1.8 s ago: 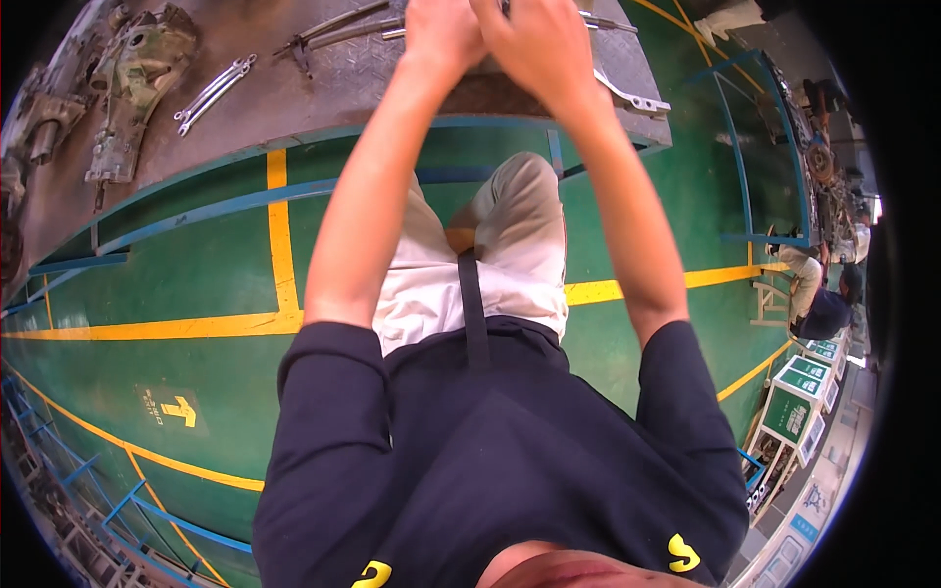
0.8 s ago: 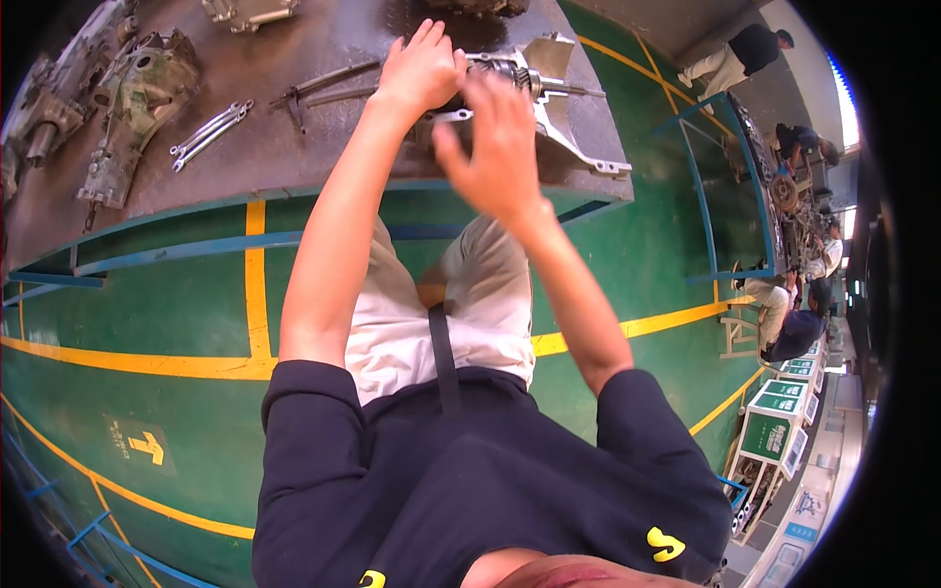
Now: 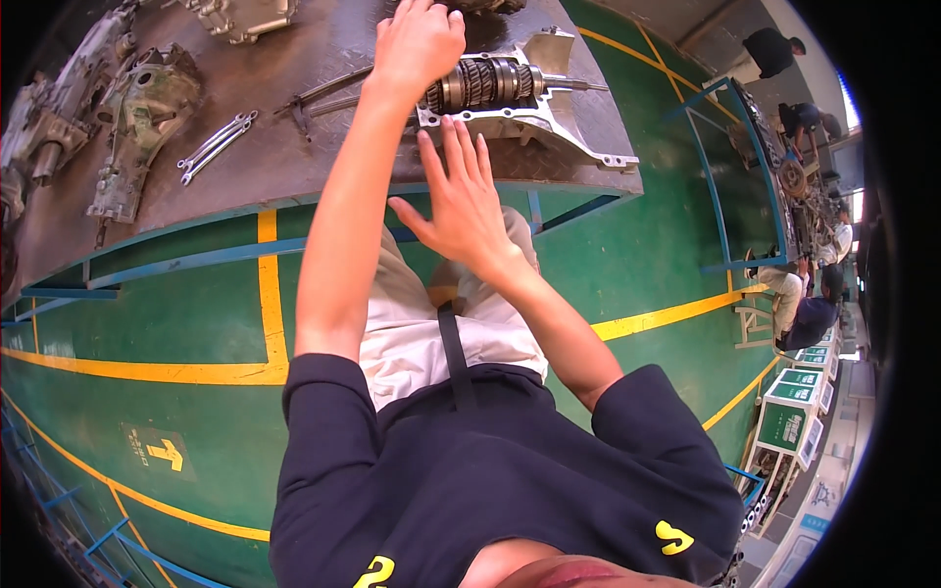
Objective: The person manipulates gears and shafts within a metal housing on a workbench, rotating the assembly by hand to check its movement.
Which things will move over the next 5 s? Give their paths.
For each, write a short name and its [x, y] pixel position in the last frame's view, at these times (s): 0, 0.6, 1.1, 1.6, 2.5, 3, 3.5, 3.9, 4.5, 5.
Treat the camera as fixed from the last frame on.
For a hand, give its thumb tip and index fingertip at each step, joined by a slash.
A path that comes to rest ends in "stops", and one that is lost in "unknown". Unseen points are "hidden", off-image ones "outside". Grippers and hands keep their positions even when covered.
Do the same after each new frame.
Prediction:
steel transmission shaft with gears: [473, 84] [459, 82] [458, 84] [456, 88] [432, 96] [450, 76] [439, 77] [439, 77] [416, 80] [440, 79]
left hand: [461, 12]/outside [413, 53]/[410, 57] [402, 68]/[391, 88] [406, 63]/[391, 82] [449, 66]/[437, 56] [441, 96]/[435, 50] [434, 124]/[429, 77] [435, 134]/[428, 89] [394, 64]/[377, 46] [459, 42]/[440, 47]
right hand: [398, 200]/[430, 131] [466, 95]/[457, 51] [456, 94]/[450, 53] [440, 71]/[434, 47] [458, 16]/[461, 33] [345, 40]/[361, 44] [346, 58]/[351, 59] [355, 80]/[365, 72] [346, 79]/[373, 55] [361, 108]/[397, 58]

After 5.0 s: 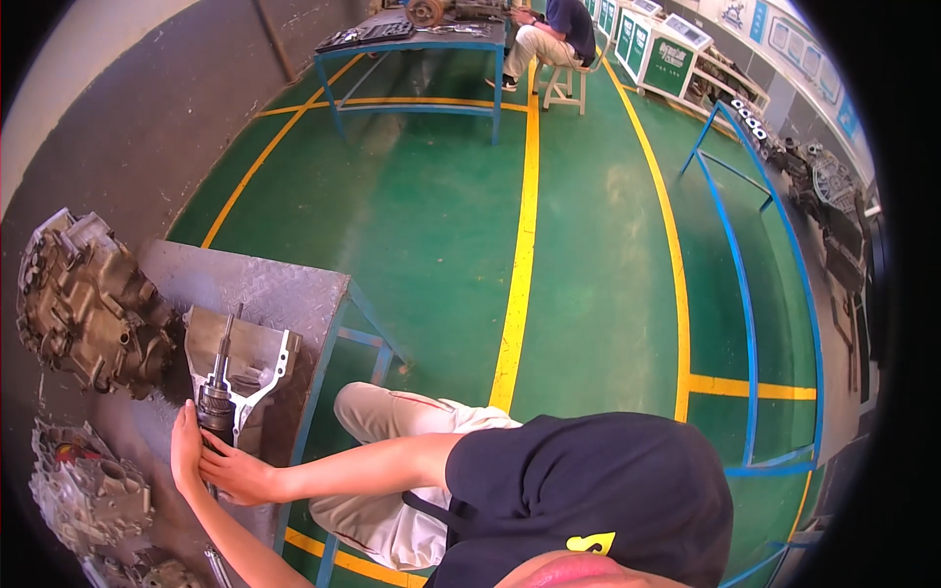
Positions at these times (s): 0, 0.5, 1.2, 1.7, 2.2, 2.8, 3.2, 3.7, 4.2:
left hand: [186, 401]/[191, 404] [184, 405]/[192, 410] [190, 410]/[190, 413] [194, 438]/[196, 428] [235, 454]/[192, 433] [234, 449]/[191, 431] [203, 463]/[188, 453] [181, 407]/[185, 412] [184, 408]/[192, 419]
right hand: [222, 496]/[189, 462] [225, 493]/[193, 465] [238, 496]/[206, 475] [269, 462]/[238, 431] [249, 357]/[241, 324] [255, 355]/[264, 339] [255, 374]/[263, 359] stops

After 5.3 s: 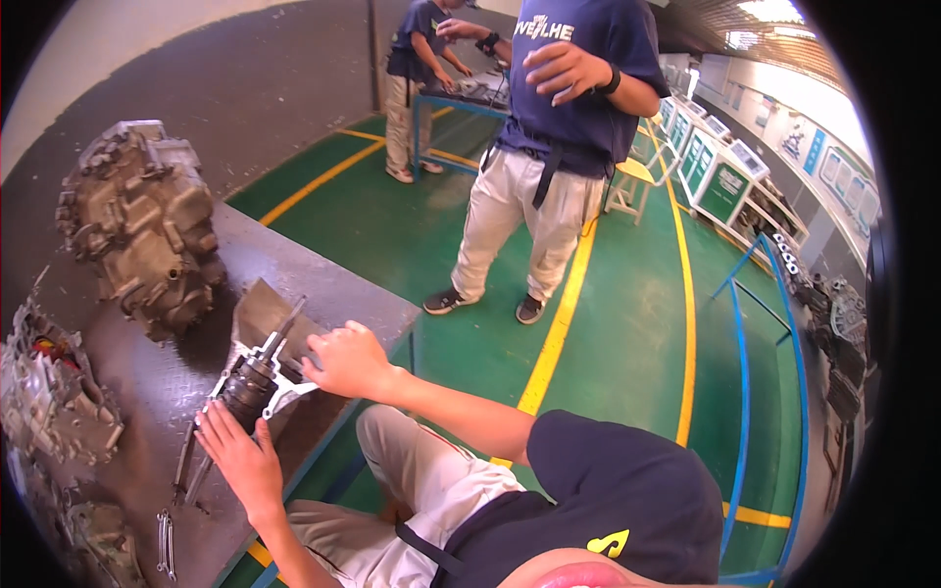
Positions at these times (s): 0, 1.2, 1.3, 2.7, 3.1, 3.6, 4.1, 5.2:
right hand: [307, 365]/[321, 355] [567, 269]/[600, 182] [576, 275]/[611, 192] [465, 311]/[512, 234] [471, 277]/[517, 207] [465, 298]/[496, 232] [377, 369]/[377, 295] [320, 392]/[316, 349]

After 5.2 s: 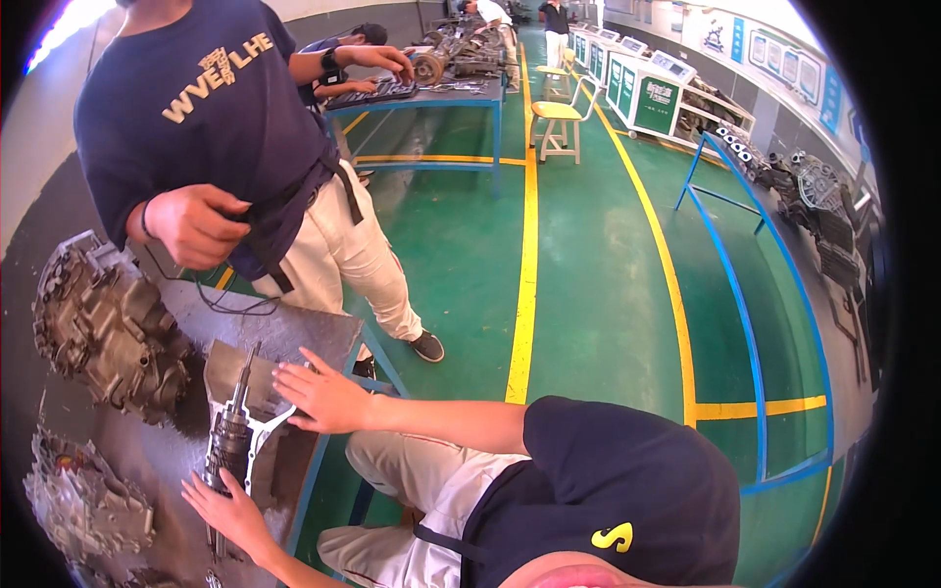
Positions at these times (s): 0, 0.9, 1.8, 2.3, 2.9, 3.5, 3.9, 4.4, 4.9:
steel transmission shaft with gears: [228, 453] [228, 452] [228, 454] [228, 457] [228, 457] [232, 438] [236, 449] [243, 445] [246, 443]
left hand: [218, 475]/[188, 475] [228, 415]/[217, 424] [229, 414]/[218, 426] [230, 415]/[218, 426] [230, 413]/[220, 426] [221, 422]/[202, 423] [219, 525]/[212, 527] [240, 515]/[233, 525] [242, 518]/[240, 524]
right hand: [293, 422]/[277, 385] [291, 425]/[285, 400] [294, 424]/[292, 402] [294, 424]/[291, 402] [295, 424]/[291, 401] [302, 396]/[293, 378] [306, 394]/[294, 379] [262, 363]/[255, 359] [251, 356]/[269, 354]

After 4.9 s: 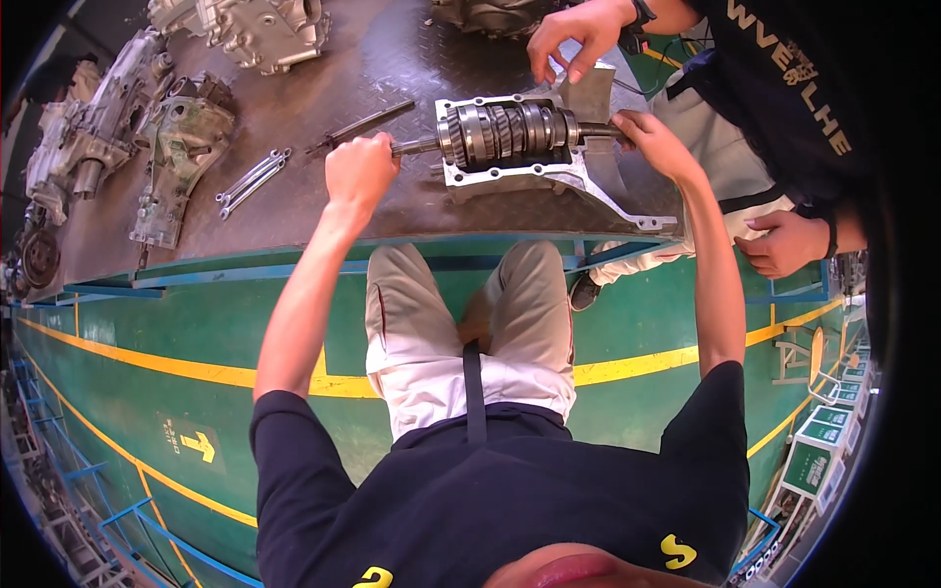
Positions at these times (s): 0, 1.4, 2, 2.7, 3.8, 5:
right hand: [611, 118]/[614, 135] [610, 148]/[611, 124] [496, 144]/[486, 113] [530, 214]/[534, 176] [607, 180]/[610, 176] [621, 176]/[623, 174]

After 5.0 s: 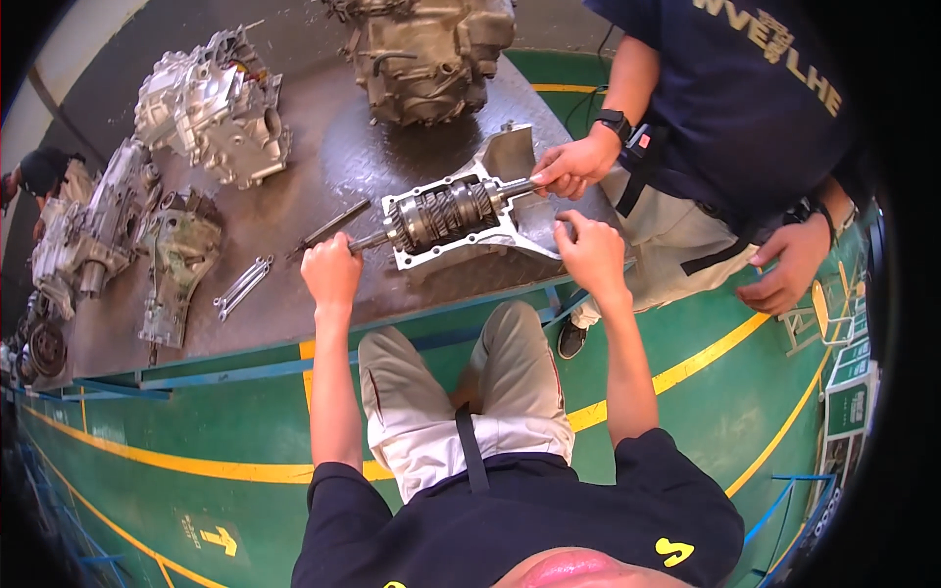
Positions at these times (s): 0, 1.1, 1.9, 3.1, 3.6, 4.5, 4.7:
left hand: [349, 245]/[344, 247] [352, 250]/[344, 248] [368, 242]/[361, 251] [361, 239]/[354, 240] [373, 255]/[353, 259] [368, 246]/[358, 252] [379, 260]/[352, 248]
right hand: [557, 224]/[561, 221] [560, 227]/[563, 223] [443, 238]/[418, 194] [429, 229]/[411, 207] [411, 202]/[410, 191] [425, 212]/[418, 190] [420, 212]/[416, 190]

